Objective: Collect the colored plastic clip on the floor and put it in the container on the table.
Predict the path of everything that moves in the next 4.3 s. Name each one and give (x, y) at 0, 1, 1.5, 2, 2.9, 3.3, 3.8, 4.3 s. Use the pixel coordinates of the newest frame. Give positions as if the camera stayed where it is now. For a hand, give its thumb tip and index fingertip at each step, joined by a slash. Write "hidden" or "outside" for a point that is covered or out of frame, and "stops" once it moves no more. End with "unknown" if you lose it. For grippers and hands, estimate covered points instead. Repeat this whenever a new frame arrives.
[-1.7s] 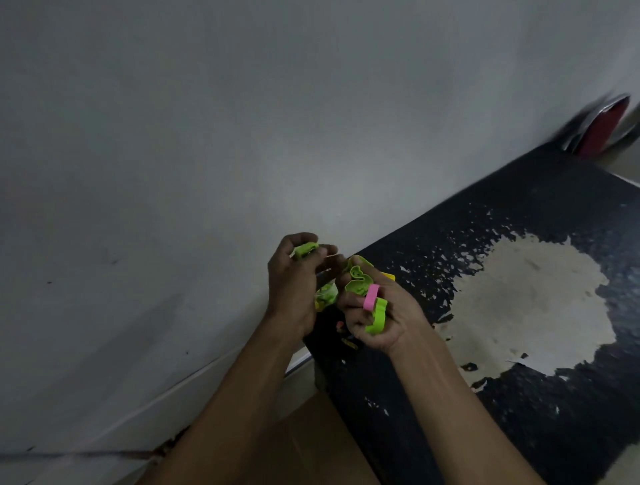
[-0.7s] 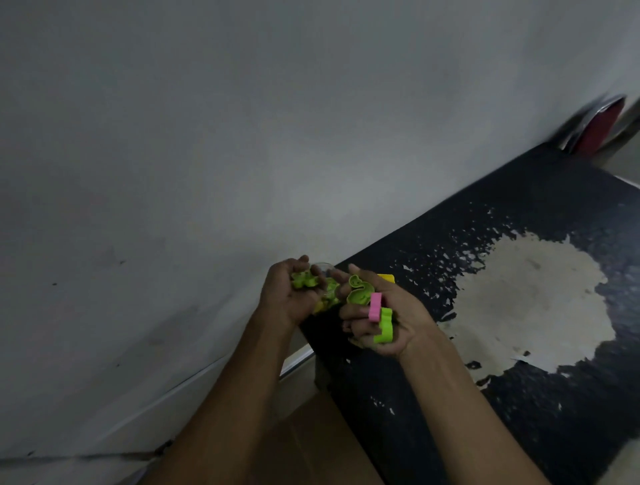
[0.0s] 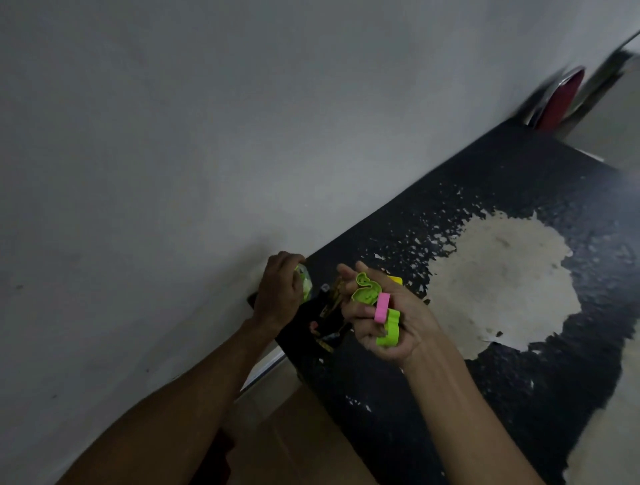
bunch of colored plastic clips: (376, 304) (341, 272) (322, 271) (355, 280) (288, 233) (279, 255) (293, 241) (285, 262)
pink plastic clip: (382, 308) (340, 277) (293, 257) (296, 271) (297, 273) (297, 273) (297, 273) hidden
left hand: (295, 272)/(301, 262) (335, 286)/(340, 257) (291, 262)/(285, 242) (293, 276)/(289, 265) (298, 297)/(269, 258) (295, 290)/(278, 265) (298, 289)/(273, 263) (298, 289)/(273, 259)
right hand: (350, 263)/(337, 270) (343, 250)/(339, 265) (313, 247)/(312, 257) (350, 253)/(346, 265) (275, 243)/(293, 249) (269, 265)/(284, 260) (271, 249)/(296, 256) (301, 269)/(301, 255)

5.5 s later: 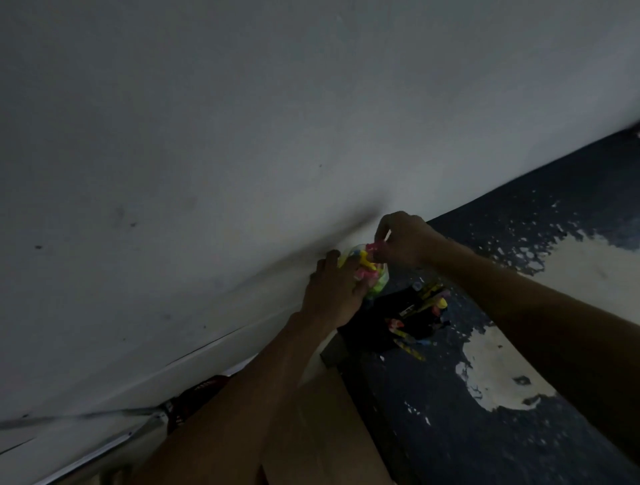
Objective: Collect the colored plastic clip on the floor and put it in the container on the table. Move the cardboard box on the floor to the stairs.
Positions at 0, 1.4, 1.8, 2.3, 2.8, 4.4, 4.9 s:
large brown cardboard box: (322, 432) (322, 432) (322, 432) (322, 432) (322, 432) (322, 432) (321, 460)
left hand: (370, 278)/(360, 253) (357, 263)/(352, 258) (367, 281)/(354, 260) (357, 280)/(347, 254) (336, 277)/(331, 248) outside/(280, 464) (292, 439)/(286, 402)
right hand: (369, 254)/(382, 249) (370, 257)/(366, 243) (373, 259)/(370, 247) (369, 266)/(367, 247) (352, 262)/(352, 238) outside outside

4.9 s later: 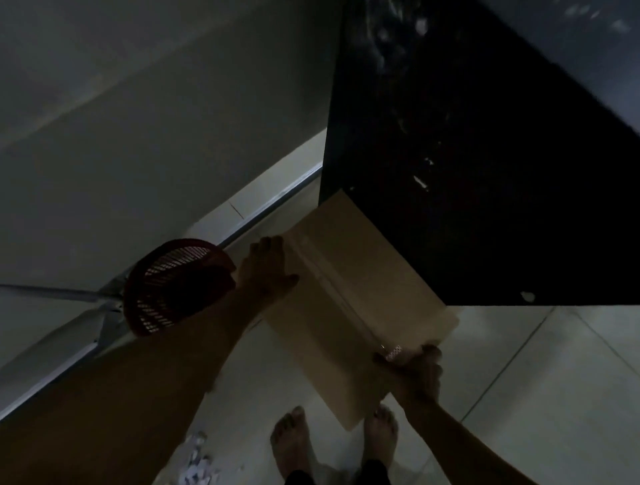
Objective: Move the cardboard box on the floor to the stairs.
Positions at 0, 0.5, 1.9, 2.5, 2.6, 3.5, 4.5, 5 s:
large brown cardboard box: (345, 305) (352, 305) outside hidden hidden hidden hidden hidden
right hand: (368, 360)/(419, 348) (381, 359)/(389, 356) unknown

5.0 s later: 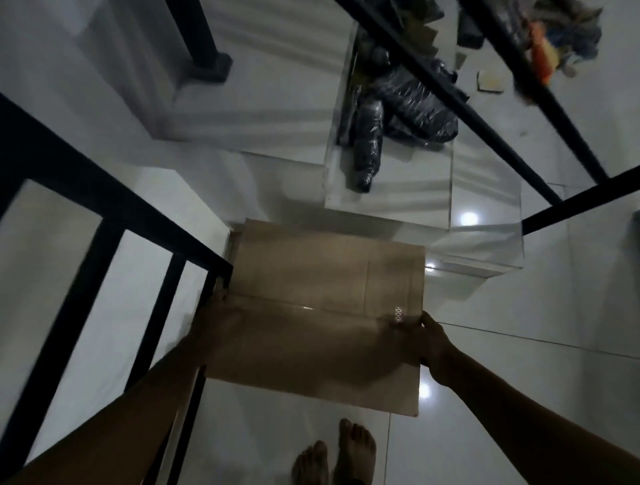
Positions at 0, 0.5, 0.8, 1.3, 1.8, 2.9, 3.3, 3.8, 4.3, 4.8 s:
large brown cardboard box: (316, 329) (309, 282) (304, 279) (323, 287) stops

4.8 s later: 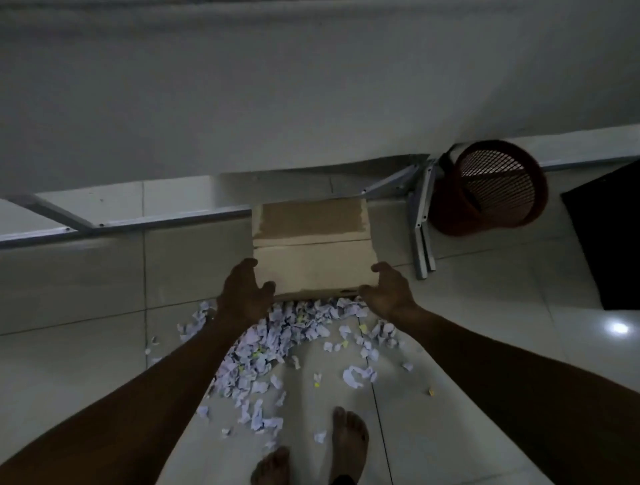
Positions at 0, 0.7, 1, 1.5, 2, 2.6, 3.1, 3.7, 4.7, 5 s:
small cream cardboard box: (313, 248) (314, 253) (321, 243) (282, 260) hidden hidden hidden hidden outside hidden
left hand: (272, 283)/(252, 262) (280, 287)/(257, 276) (276, 285)/(252, 270) (87, 404)/(64, 323) unknown
right hand: (360, 287)/(373, 268) (359, 272)/(376, 261) (374, 272)/(390, 258) (447, 316)/(447, 274) unknown

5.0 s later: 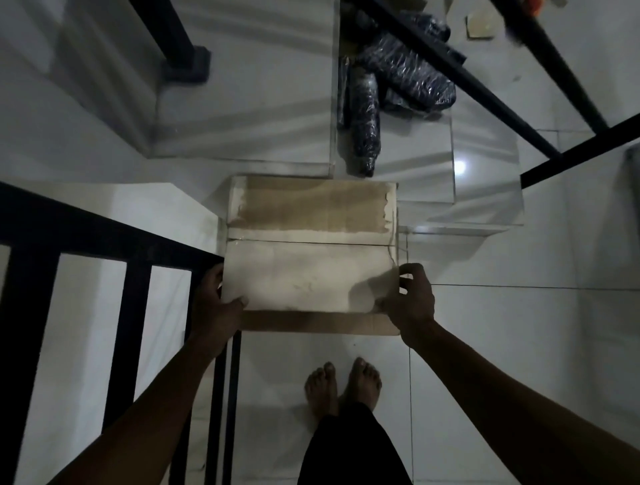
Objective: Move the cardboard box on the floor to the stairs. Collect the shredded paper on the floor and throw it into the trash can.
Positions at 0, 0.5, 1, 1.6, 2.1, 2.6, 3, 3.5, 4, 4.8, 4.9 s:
left hand: (246, 300)/(231, 265) (269, 285)/(244, 247) outside/(631, 389) unknown
right hand: (379, 299)/(392, 274) (409, 309)/(435, 279) outside unknown

